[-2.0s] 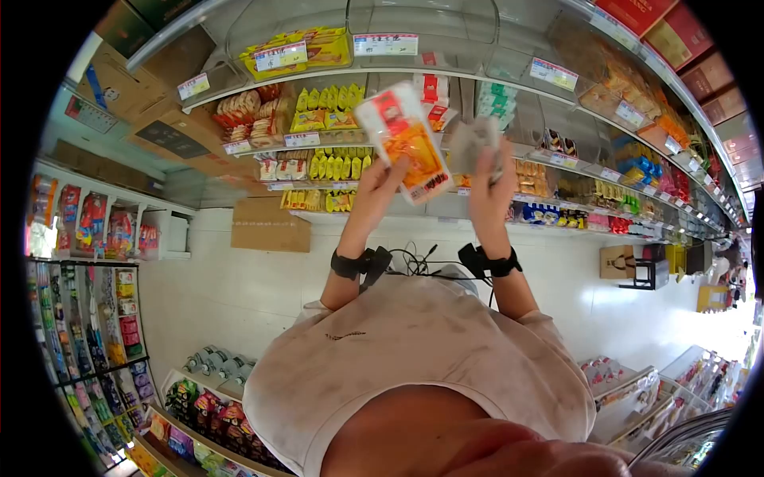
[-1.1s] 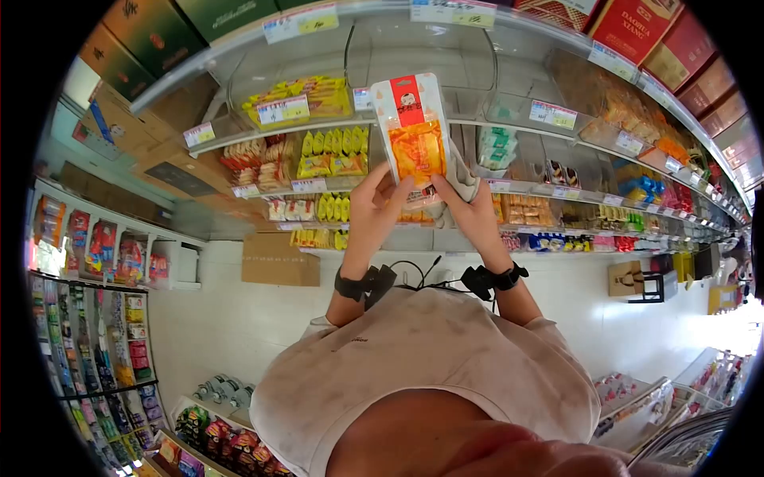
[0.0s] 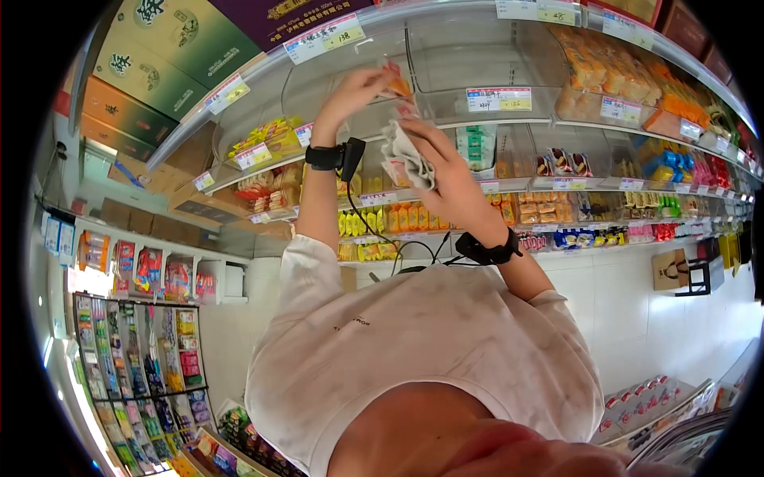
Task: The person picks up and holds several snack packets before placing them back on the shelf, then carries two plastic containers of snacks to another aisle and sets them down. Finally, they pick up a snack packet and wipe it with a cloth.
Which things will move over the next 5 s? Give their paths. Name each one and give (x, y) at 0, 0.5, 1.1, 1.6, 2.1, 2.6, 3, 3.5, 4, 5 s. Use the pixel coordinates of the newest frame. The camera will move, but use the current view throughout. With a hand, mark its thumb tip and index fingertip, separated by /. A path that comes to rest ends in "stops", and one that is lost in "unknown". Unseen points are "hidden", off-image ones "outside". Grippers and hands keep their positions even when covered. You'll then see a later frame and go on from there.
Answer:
orange snack packet with red label: (390, 179) (390, 179) (374, 178) (358, 191) (317, 221) (286, 217) (291, 257) (287, 223) (276, 207) (265, 236)
grey wiping cloth: (406, 157) (348, 103) (414, 177) (421, 183) (356, 231) (293, 218) (283, 207) (317, 195) (292, 223) (331, 231)
left hand: (390, 78)/(395, 77) (344, 184)/(355, 186) (387, 177)/(381, 168) (369, 190)/(368, 183) (313, 198)/(326, 185) (285, 205)/(306, 190) (281, 222)/(307, 205) (294, 218)/(300, 198) (284, 213)/(308, 197) (273, 226)/(287, 221)
right hand: (413, 173)/(403, 134) (352, 124)/(354, 95) (401, 183)/(411, 169) (411, 193)/(434, 170) (342, 228)/(349, 222) (291, 232)/(293, 197) (287, 226)/(284, 189) (306, 210)/(323, 192) (300, 237)/(279, 205) (330, 233)/(326, 222)

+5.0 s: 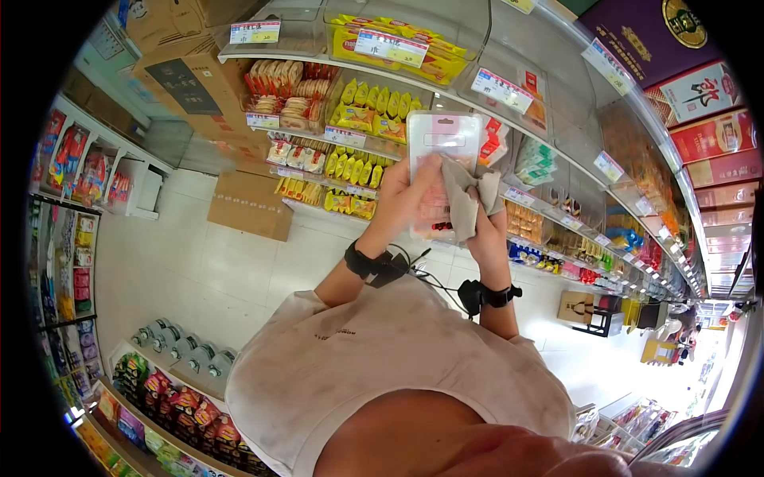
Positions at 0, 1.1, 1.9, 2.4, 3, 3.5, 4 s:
orange snack packet with red label: (439, 173) (504, 191) (558, 253) (558, 251) (501, 213) (441, 207) (460, 220)
grey wiping cloth: (469, 196) (555, 224) (574, 273) (573, 267) (563, 240) (486, 231) (520, 210)
left hand: (433, 160)/(446, 163) (512, 185)/(507, 179) (560, 255)/(556, 250) (560, 254)/(554, 246) (498, 223)/(498, 215) (449, 212)/(454, 209) (464, 237)/(467, 228)
right hand: (469, 198)/(462, 181) (542, 237)/(548, 223) (573, 268)/(569, 256) (573, 261)/(566, 250) (543, 247)/(557, 230) (474, 238)/(475, 217) (508, 215)/(505, 200)

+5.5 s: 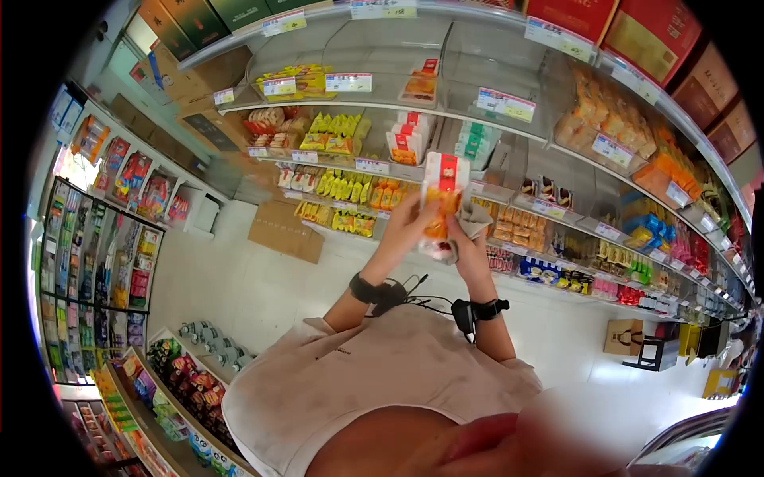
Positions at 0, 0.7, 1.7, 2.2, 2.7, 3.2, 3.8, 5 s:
orange snack packet with red label: (443, 205) (349, 147) (355, 161) (335, 149) (345, 157) (353, 165) (350, 158) (369, 165)
grey wiping cloth: (473, 218) (411, 171) (369, 171) (342, 176) (352, 174) (354, 157) (352, 153) (370, 159)
left hand: (435, 204)/(441, 194) (329, 159)/(336, 145) (317, 160)/(320, 156) (322, 148)/(339, 140) (320, 147)/(330, 151) (327, 148)/(333, 163) (317, 146)/(317, 131) (331, 164)/(335, 166)
right hand: (452, 218)/(454, 207) (401, 165)/(411, 161) (351, 164)/(359, 157) (345, 176)/(345, 142) (339, 168)/(344, 167) (337, 159)/(350, 153) (338, 149)/(348, 147) (356, 149)/(365, 144)

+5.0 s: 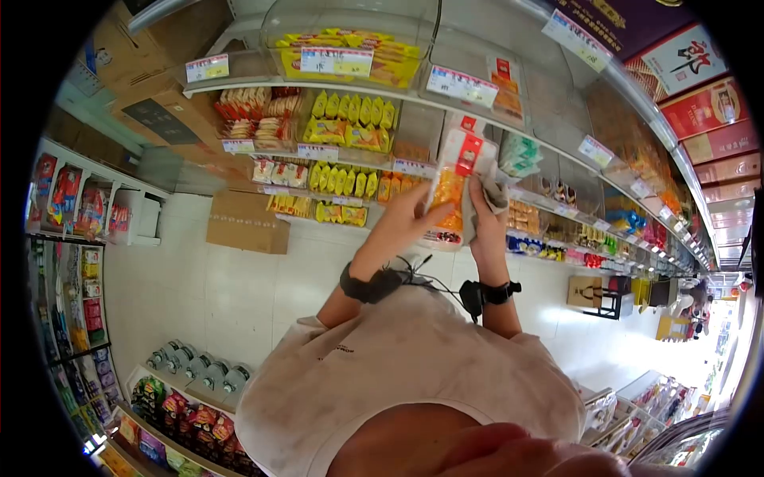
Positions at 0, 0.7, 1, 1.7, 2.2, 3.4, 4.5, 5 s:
orange snack packet with red label: (457, 187) (485, 183) (501, 145) (543, 74) (506, 81) stops
orange snack packet with red label: hidden hidden hidden hidden hidden (469, 146) (412, 181) (391, 165)
grey wiping cloth: (492, 197) (524, 216) (544, 184) (578, 172) (587, 187) (484, 163) (435, 191) (418, 196)
left hand: (446, 200)/(439, 197) (480, 204)/(482, 177) (500, 185)/(506, 151) (554, 92)/(550, 78) (546, 86)/(522, 83) (459, 160)/(458, 154) (385, 170)/(379, 162) (393, 174)/(414, 181)
right hand: (475, 183)/(475, 173) (524, 196)/(515, 184) (530, 180)/(544, 169) (565, 173)/(599, 144) (578, 190)/(599, 163) (477, 174)/(487, 163) (424, 191)/(427, 174) (410, 197)/(412, 161)

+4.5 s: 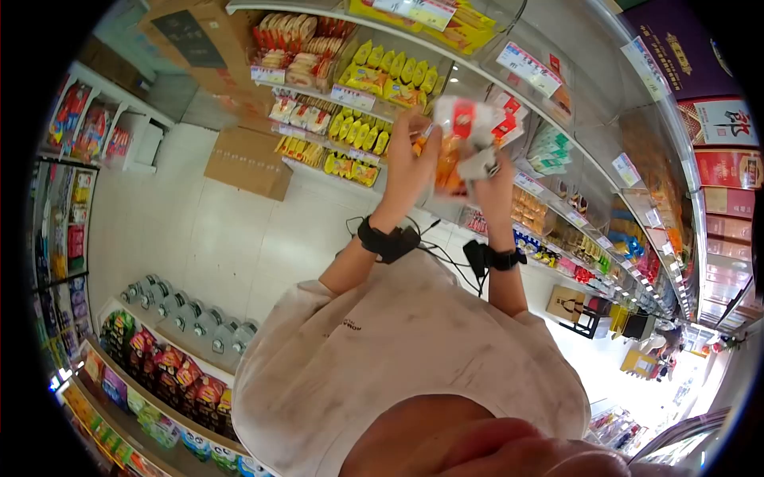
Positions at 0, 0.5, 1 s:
orange snack packet with red label: (457, 145) (442, 124) (442, 132)
grey wiping cloth: (479, 161) (464, 160) (490, 178)
left hand: (435, 127)/(429, 117) (444, 132)/(461, 145) (439, 120)/(447, 139)
right hand: (467, 159)/(473, 143) (454, 160)/(468, 124) (502, 153)/(499, 147)

